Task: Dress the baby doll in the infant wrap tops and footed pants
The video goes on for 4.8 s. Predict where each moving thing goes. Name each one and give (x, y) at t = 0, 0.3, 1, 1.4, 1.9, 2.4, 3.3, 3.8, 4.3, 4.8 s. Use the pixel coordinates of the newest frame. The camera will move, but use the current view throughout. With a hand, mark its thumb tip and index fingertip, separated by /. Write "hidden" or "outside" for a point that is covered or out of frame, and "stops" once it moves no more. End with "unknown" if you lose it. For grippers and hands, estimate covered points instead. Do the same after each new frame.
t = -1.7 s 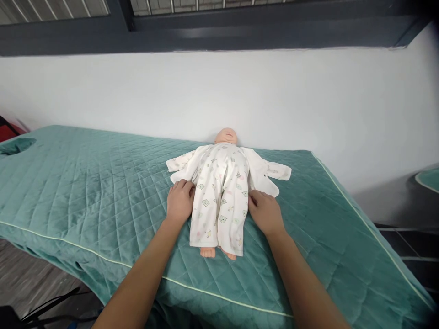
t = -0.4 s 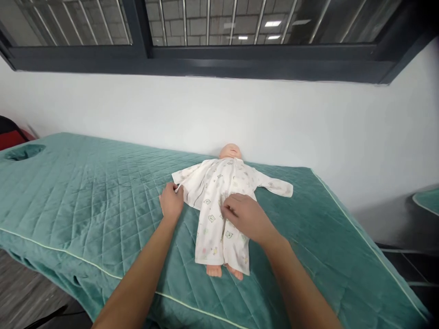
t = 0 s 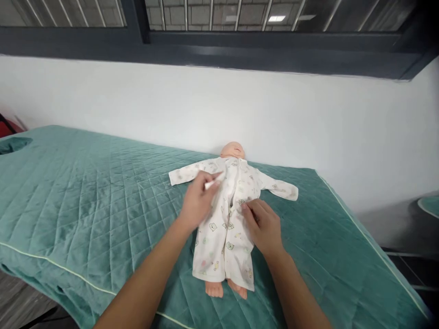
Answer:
left hand: (216, 183)/(209, 186) (228, 195)/(228, 196) (230, 148)/(230, 149) (228, 159)/(230, 160) (231, 159)/(232, 158) (234, 159)/(236, 158) (232, 162)/(237, 158) (235, 158)/(237, 161) (233, 159)/(236, 160) (232, 158)/(234, 159)
right hand: (244, 204)/(245, 212) (249, 196)/(254, 212) (242, 164)/(239, 163) (240, 162)/(236, 160) (240, 163)/(237, 160) (239, 162)/(235, 160) (236, 165)/(236, 162) (241, 159)/(237, 164) (239, 160)/(234, 164) (240, 163)/(233, 167)

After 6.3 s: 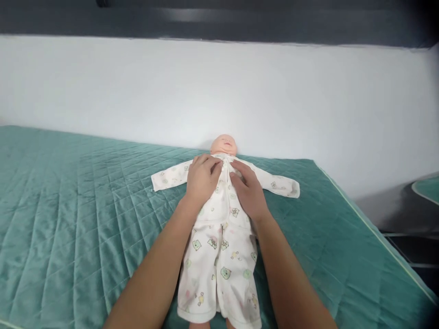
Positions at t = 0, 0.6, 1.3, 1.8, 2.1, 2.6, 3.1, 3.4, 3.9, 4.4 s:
left hand: (220, 162)/(224, 164) (224, 168)/(224, 169) (224, 167)/(223, 169) (226, 167)/(226, 170) (225, 168)/(226, 170) (225, 168)/(227, 171) (227, 166)/(227, 174) (226, 170)/(227, 172) (223, 171)/(226, 169) (221, 166)/(229, 165)
right hand: (232, 174)/(229, 164) (225, 177)/(230, 171) (233, 170)/(232, 173) (234, 169)/(232, 169) (235, 169)/(232, 169) (227, 174)/(230, 169) (227, 175)/(230, 170) (227, 176)/(228, 170) (228, 175)/(230, 168) (237, 174)/(234, 170)

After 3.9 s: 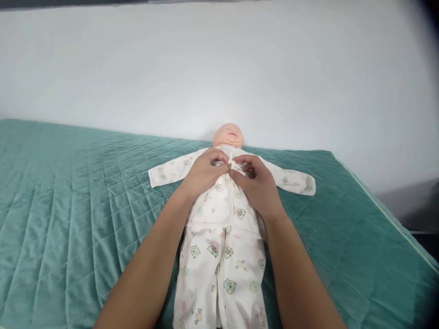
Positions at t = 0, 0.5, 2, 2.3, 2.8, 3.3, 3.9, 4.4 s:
left hand: (227, 166)/(230, 163) (224, 160)/(234, 159) (234, 187)/(229, 189) (237, 190)/(232, 191) (235, 185)/(228, 188) (236, 187)/(227, 186) (233, 184)/(231, 181) (222, 168)/(229, 164)
right hand: (232, 171)/(235, 162) (243, 169)/(240, 164) (241, 185)/(242, 190) (237, 185)/(239, 188) (233, 191)/(233, 186) (227, 196)/(231, 189) (225, 197)/(228, 187) (244, 178)/(242, 178)

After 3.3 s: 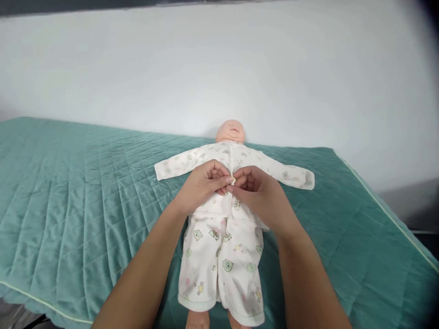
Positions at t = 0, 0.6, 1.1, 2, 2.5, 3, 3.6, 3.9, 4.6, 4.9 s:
left hand: (237, 177)/(229, 178) (234, 175)/(232, 172) (224, 161)/(231, 157) (229, 153)/(233, 141) (212, 154)/(217, 148) (160, 173)/(158, 161) (159, 172)/(165, 159) (158, 169)/(163, 160) (163, 166)/(159, 153) (168, 165)/(157, 151)
right hand: (228, 186)/(232, 180) (227, 188)/(229, 179) (245, 169)/(242, 170) (233, 151)/(229, 145) (241, 156)/(239, 148) (282, 186)/(291, 173) (292, 186)/(304, 177) (291, 184)/(301, 175) (291, 185)/(301, 175) (295, 187)/(308, 177)

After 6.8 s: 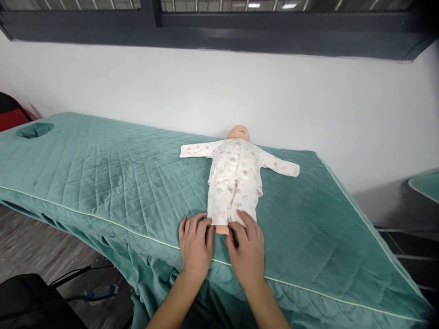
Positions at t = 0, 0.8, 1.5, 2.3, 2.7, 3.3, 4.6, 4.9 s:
left hand: (210, 227)/(212, 222) (211, 226)/(212, 221) (210, 231)/(211, 221) (233, 228)/(238, 226) (233, 232)/(239, 229) (232, 230)/(237, 228) (230, 229)/(229, 231) (231, 229)/(228, 232)
right hand: (231, 229)/(229, 227) (233, 227)/(229, 227) (247, 236)/(244, 225) (251, 231)/(254, 236) (256, 239)/(256, 242) (256, 240)/(256, 235) (261, 242)/(255, 239) (260, 242)/(254, 238)

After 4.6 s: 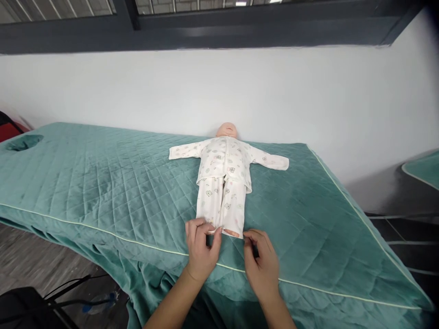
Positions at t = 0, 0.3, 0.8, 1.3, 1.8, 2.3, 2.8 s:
baby doll: (224, 171) (224, 171) (224, 171) (226, 170) (228, 162) stops
white printed infant top: (225, 158) (225, 158) (225, 158) (226, 157) (228, 150) stops
white printed infant pants: (221, 204) (221, 204) (221, 206) (223, 209) (228, 196) stops
left hand: (216, 227)/(215, 229) (218, 227)/(214, 230) (186, 187)/(187, 185) (211, 157)/(213, 160) (216, 152)/(215, 151) (216, 153)/(216, 153) (206, 162)/(208, 159)
right hand: (248, 238)/(242, 235) (247, 238)/(242, 234) (261, 193)/(264, 190) (245, 159)/(243, 165) (246, 156)/(243, 155) unknown

